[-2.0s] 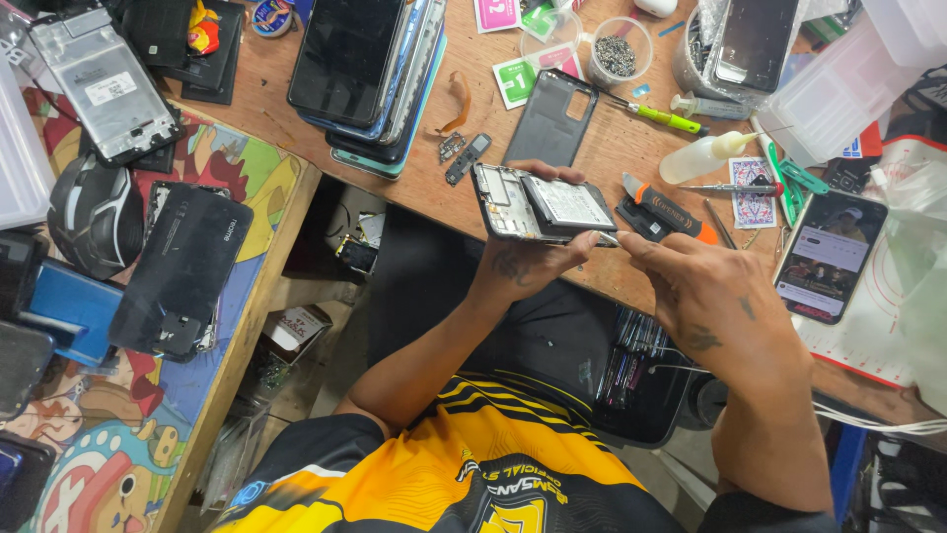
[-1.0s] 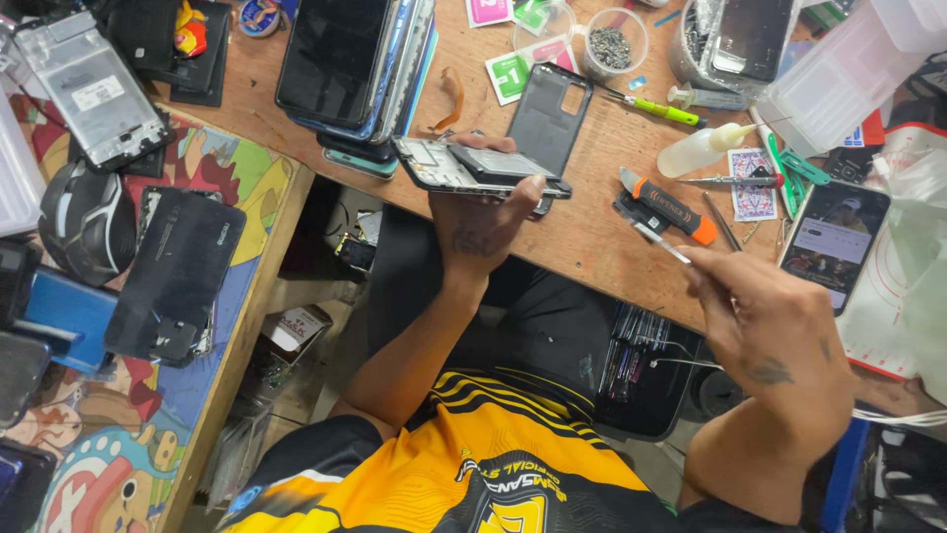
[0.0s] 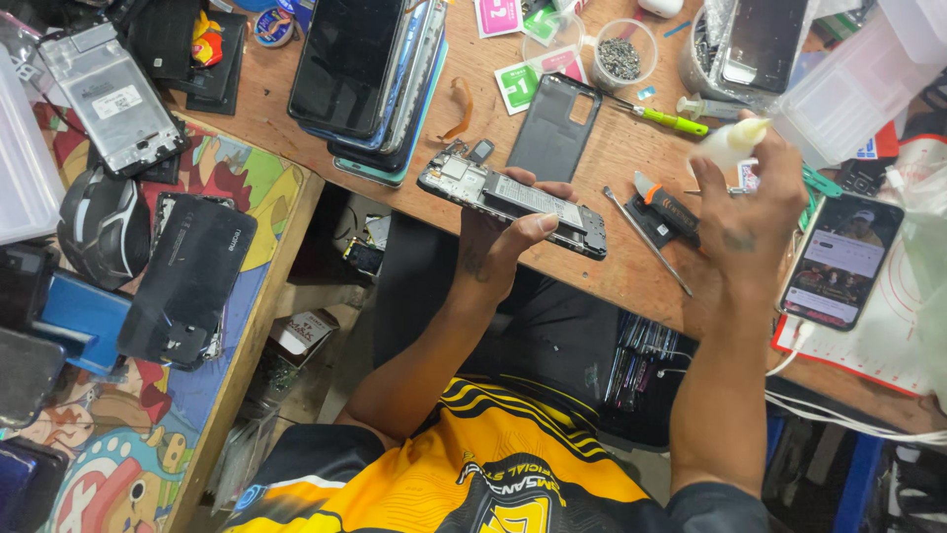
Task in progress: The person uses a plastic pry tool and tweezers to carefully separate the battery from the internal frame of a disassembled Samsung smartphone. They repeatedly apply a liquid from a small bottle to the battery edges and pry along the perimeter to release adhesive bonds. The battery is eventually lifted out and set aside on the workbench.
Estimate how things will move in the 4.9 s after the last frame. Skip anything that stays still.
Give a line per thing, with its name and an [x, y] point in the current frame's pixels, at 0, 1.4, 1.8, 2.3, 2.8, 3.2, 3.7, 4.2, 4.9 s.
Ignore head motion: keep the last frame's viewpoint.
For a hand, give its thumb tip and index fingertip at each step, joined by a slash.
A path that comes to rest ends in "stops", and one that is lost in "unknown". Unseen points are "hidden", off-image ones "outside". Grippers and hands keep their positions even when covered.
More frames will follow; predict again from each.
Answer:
thin metal pry tool: [648, 241] [648, 241] [648, 241] [648, 241] [650, 233] [643, 252] [669, 264] [647, 266] [632, 275]
small squeeze bottle with yellow nozzle: [725, 147] [706, 263] [778, 166] [709, 132] [706, 140] stops
left hand: [545, 222]/[530, 179] [546, 227]/[539, 183] [544, 227]/[533, 182] [542, 222]/[527, 178] [533, 238]/[539, 183] [535, 230]/[523, 186] [540, 229]/[511, 186] [561, 235]/[522, 186] [557, 219]/[518, 180]
right hand: [691, 159]/[736, 122] [687, 291]/[683, 252] [736, 187]/[805, 147] [678, 162]/[759, 123] [654, 259]/[663, 246] [664, 278]/[668, 264] [701, 291]/[704, 273] [684, 310]/[675, 277] [635, 277]/[627, 269]

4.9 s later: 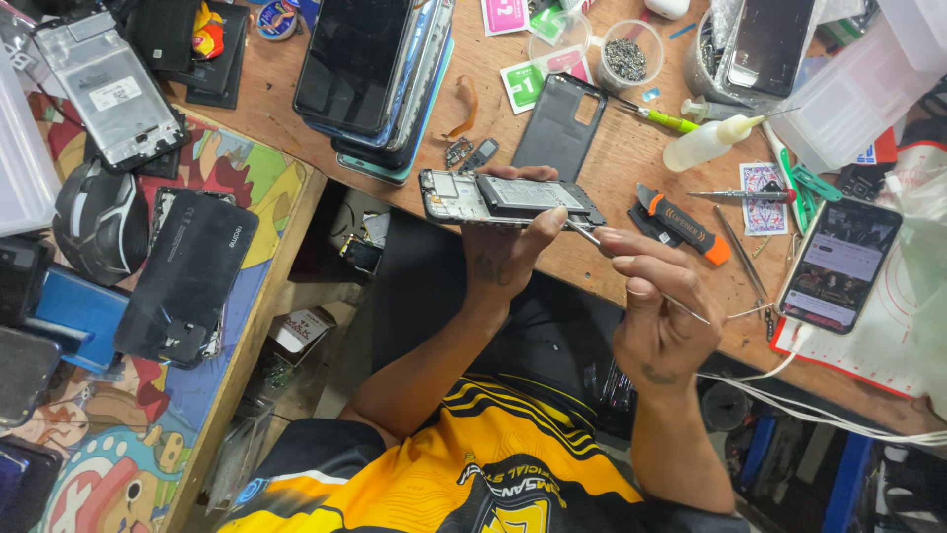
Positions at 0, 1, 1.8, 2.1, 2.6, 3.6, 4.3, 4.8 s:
opened smartphone frame: [509, 200] [519, 199] [578, 228] [564, 230] [531, 218] [510, 211] [507, 217] [498, 210]
phone battery: [531, 195] [547, 193] [655, 173] stops
thin metal pry tool: [636, 271] [654, 256] [690, 206] hidden hidden hidden hidden [717, 244]
small squeeze bottle with yellow nozzle: [706, 142] [706, 142] [706, 142] [706, 142] [770, 143] [747, 131] stops
left hand: [555, 216]/[516, 177] [575, 216]/[541, 175] [609, 241]/[588, 203] [591, 239]/[579, 200] [550, 246]/[555, 167] [520, 234]/[534, 160] [475, 195]/[544, 178] [524, 223]/[536, 179]
right hand: [634, 274]/[626, 267] [642, 246]/[641, 239] [748, 194]/[718, 192] [834, 163]/[863, 155] [772, 138]/[795, 134] [719, 225]/[726, 202] [627, 264]/[660, 234] [604, 238]/[641, 200]

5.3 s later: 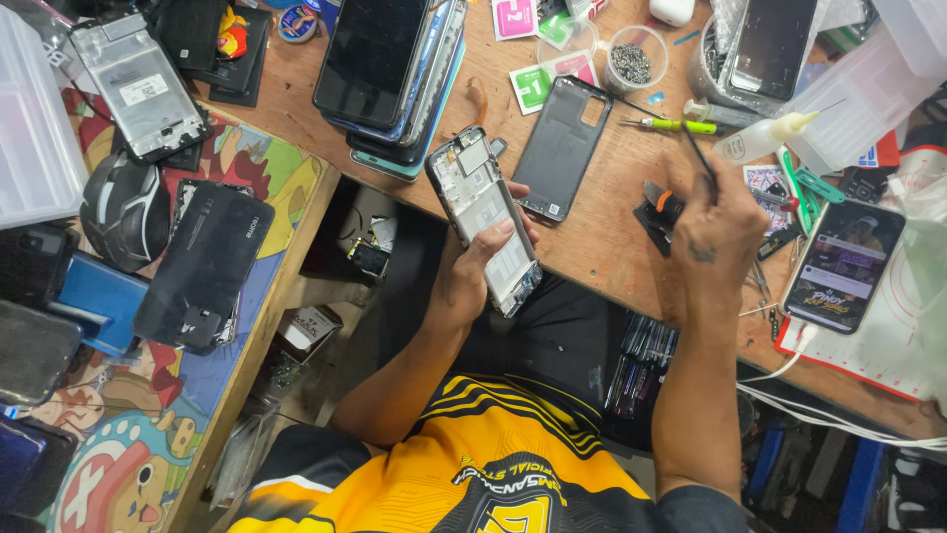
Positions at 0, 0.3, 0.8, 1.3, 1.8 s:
opened smartphone frame: [484, 221] [449, 221] [190, 251] [184, 272] [306, 231]
phone battery: [700, 160] [664, 207] [402, 288] hidden hidden
left hand: [505, 222]/[520, 190] [467, 225]/[488, 186] [138, 281]/[222, 198] [124, 293]/[207, 221] [241, 240]/[353, 201]
right hand: [696, 177]/[704, 159] [687, 223]/[681, 202] [425, 292]/[416, 275] [386, 233]/[389, 219] [468, 312]/[461, 294]

